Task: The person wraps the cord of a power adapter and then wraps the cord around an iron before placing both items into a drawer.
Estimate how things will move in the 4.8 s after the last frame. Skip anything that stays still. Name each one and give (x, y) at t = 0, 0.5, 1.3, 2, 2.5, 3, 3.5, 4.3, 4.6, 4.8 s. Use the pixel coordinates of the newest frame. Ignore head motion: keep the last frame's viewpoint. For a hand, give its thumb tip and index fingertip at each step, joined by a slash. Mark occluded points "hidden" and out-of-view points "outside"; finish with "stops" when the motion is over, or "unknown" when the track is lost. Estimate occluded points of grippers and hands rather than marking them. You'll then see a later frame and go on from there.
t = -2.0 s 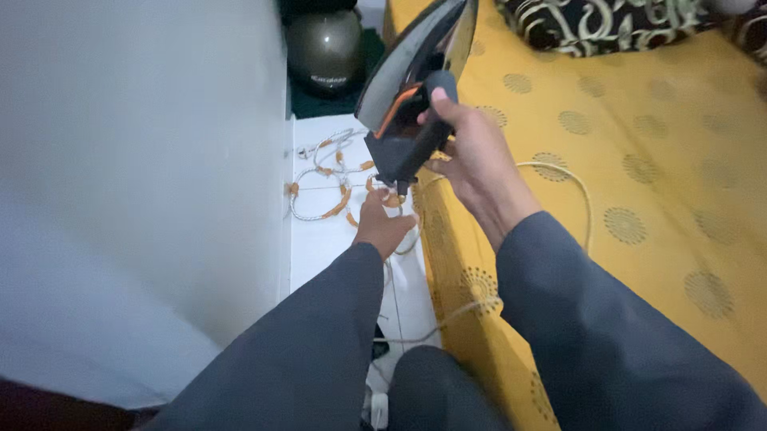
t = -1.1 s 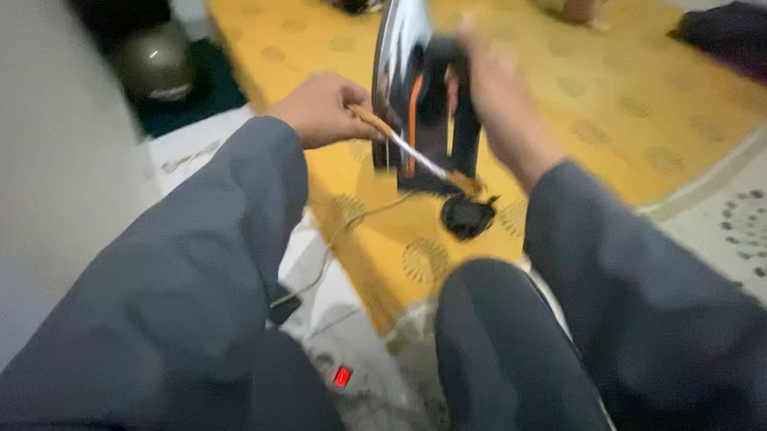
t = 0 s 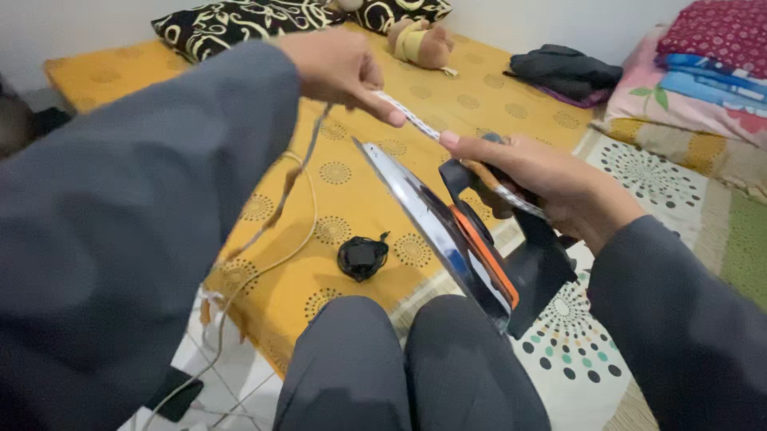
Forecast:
black and orange clothes iron with cord: (485, 239) (453, 178) (492, 151) (450, 251) (441, 275) (466, 192) (487, 169) (502, 171) (482, 163) (452, 166)
long cream cable: (312, 210) (312, 210) (312, 210) (312, 210) (312, 210) (312, 210) (312, 210) (245, 203) (240, 203) (247, 202)
left hand: (398, 125)/(345, 107) (377, 178)/(393, 200) (430, 228)/(383, 245) (447, 137)/(380, 141) (407, 133)/(358, 165) (345, 216)/(331, 266) (320, 225)/(315, 227) (370, 249)/(374, 270) (374, 287)/(368, 266) (355, 278)/(348, 269)
right hand: (450, 142)/(478, 186) (506, 93)/(511, 143) (535, 81)/(528, 119) (441, 169)/(456, 210) (441, 184)/(457, 226) (518, 128)/(490, 156) (560, 85)/(520, 104) (575, 96)/(530, 88) (547, 82)/(504, 86) (513, 93)/(481, 105)

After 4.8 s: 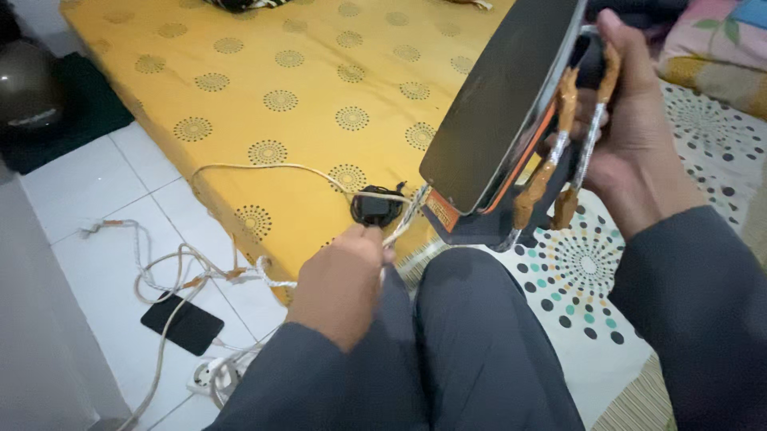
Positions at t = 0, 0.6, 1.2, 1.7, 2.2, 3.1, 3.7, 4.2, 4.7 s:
black and orange clothes iron with cord: (509, 132) (506, 175) (467, 143) (453, 134) (480, 140) (552, 122) (485, 218) (491, 268) (488, 208)
long cream cable: (276, 166) (243, 194) (276, 191) (296, 165) stops
left hand: (389, 253)/(381, 242) (151, 226)/(164, 243) (231, 308)/(226, 306) (306, 290)/(276, 254) (413, 228)/(402, 190) (297, 272)/(293, 285) (368, 53)/(363, 62) (340, 178)/(348, 147) (417, 246)/(409, 228)
right hand: (604, 36)/(553, 55) (563, 107)/(567, 152) (533, 65)/(526, 109) (526, 34)/(521, 85) (561, 40)/(562, 101) (622, 64)/(600, 89) (495, 148)/(506, 187) (543, 173)/(550, 218) (557, 132)/(553, 174)

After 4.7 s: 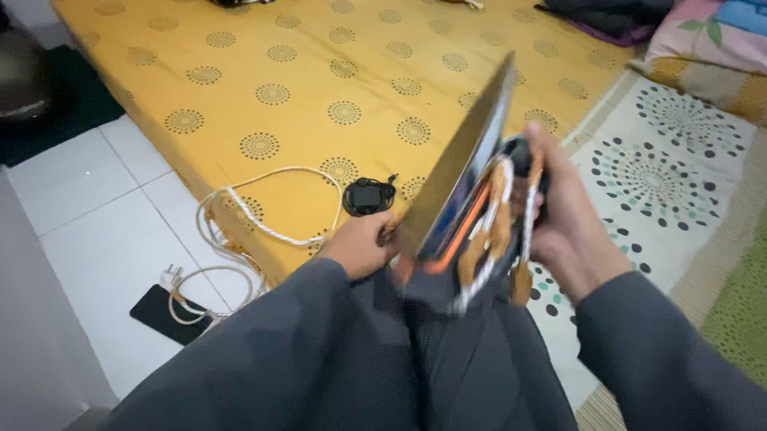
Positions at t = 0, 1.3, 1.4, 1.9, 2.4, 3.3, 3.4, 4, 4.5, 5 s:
black and orange clothes iron with cord: (470, 204) (492, 174) (474, 192) (443, 216) (516, 142) (490, 158) (468, 183) (451, 234) (507, 111) (526, 136)
left hand: (404, 244)/(396, 227) (386, 164)/(351, 146) (389, 119)/(346, 85) (391, 125)/(368, 148) (345, 270)/(327, 276) (436, 202)/(381, 184) (458, 160)/(388, 141) (421, 116)/(388, 152) (393, 230)/(376, 233) (401, 229)/(396, 226)
right hand: (532, 127)/(529, 168) (515, 95)/(515, 133) (482, 110)/(489, 149) (478, 135)/(456, 165) (605, 85)/(579, 130) (538, 77)/(524, 115) (495, 95)/(492, 132) (493, 137)/(482, 183) (617, 36)/(566, 82) (596, 60)/(572, 91)

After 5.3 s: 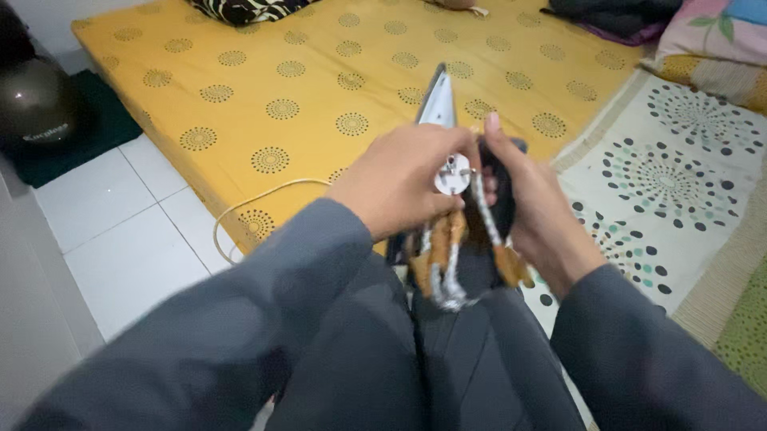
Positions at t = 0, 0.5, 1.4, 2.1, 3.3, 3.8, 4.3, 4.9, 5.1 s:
black and orange clothes iron with cord: (453, 210) (434, 203) (336, 237) (354, 240) (374, 173) (458, 130) outside hidden hidden
black power adapter with coiled cord: (379, 203) (379, 203) (379, 203) (364, 194) (491, 143) outside hidden hidden hidden
left hand: (453, 194)/(462, 160) (452, 253)/(429, 183) (344, 218)/(301, 190) (360, 220)/(319, 208) (356, 169)/(329, 134) (441, 115)/(395, 80) outside unknown
right hand: (494, 121)/(482, 163) (464, 161)/(434, 179) (425, 158)/(424, 163) (362, 212)/(385, 213) (478, 146)/(460, 152) (615, 23)/(571, 42) outside unknown

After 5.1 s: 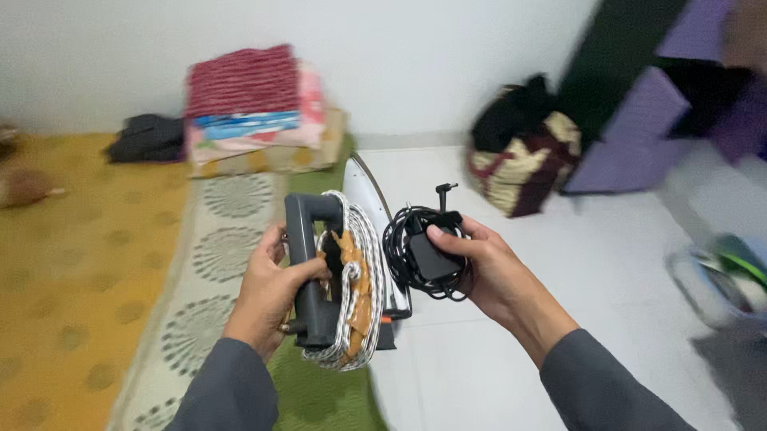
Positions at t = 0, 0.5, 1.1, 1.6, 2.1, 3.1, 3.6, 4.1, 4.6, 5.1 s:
black and orange clothes iron with cord: (345, 269) (565, 214) (669, 146) (739, 123) (757, 78) (672, 104) (671, 111) (649, 109) (635, 89) (605, 78)
black power adapter with coiled cord: (428, 251) (682, 208) (759, 155) outside outside (695, 75) (625, 78) hidden hidden hidden
left hand: (323, 271)/(308, 227) (556, 203)/(543, 171) (666, 134)/(653, 115) (736, 113)/(719, 98) (754, 74)/(736, 62) (671, 102)/(650, 96) (671, 110)/(650, 106) (654, 101)/(635, 97) (636, 74)/(603, 77) (623, 80)/(608, 81)
right hand: (434, 231)/(421, 229) (693, 191)/(665, 197) outside/(763, 152) outside outside (688, 78)/(679, 83) (616, 80)/(610, 81) (663, 109)/(646, 108) (647, 79)/(638, 83) (604, 84)/(597, 87)

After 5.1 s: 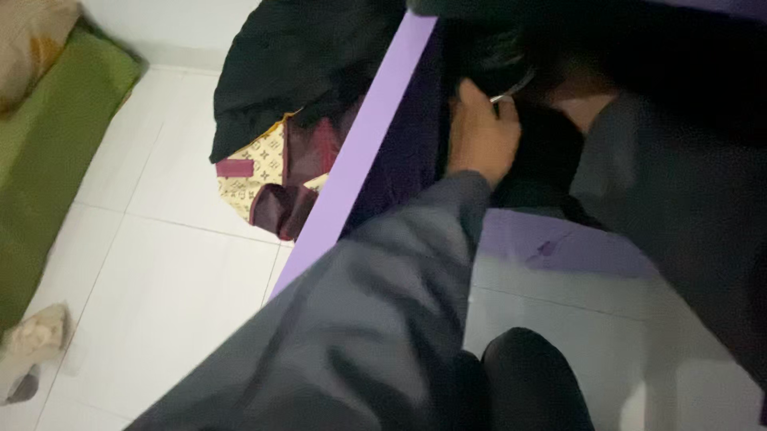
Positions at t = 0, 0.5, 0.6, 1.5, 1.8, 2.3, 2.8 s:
purple plastic cabinet door: (378, 144) (378, 144) (378, 144) (448, 156) (471, 144) (471, 154) (460, 143)
purple plastic cabinet door: outside outside outside outside outside (766, 278) (716, 212)
left hand: (509, 99)/(480, 87) (556, 155)/(555, 111) (532, 178)/(541, 118) (581, 198)/(529, 147) (641, 110)/(581, 114) (642, 119)/(601, 133) (594, 124)/(596, 117)
right hand: (518, 76)/(513, 77) (488, 85)/(501, 63) (497, 84)/(513, 61) outside outside outside outside

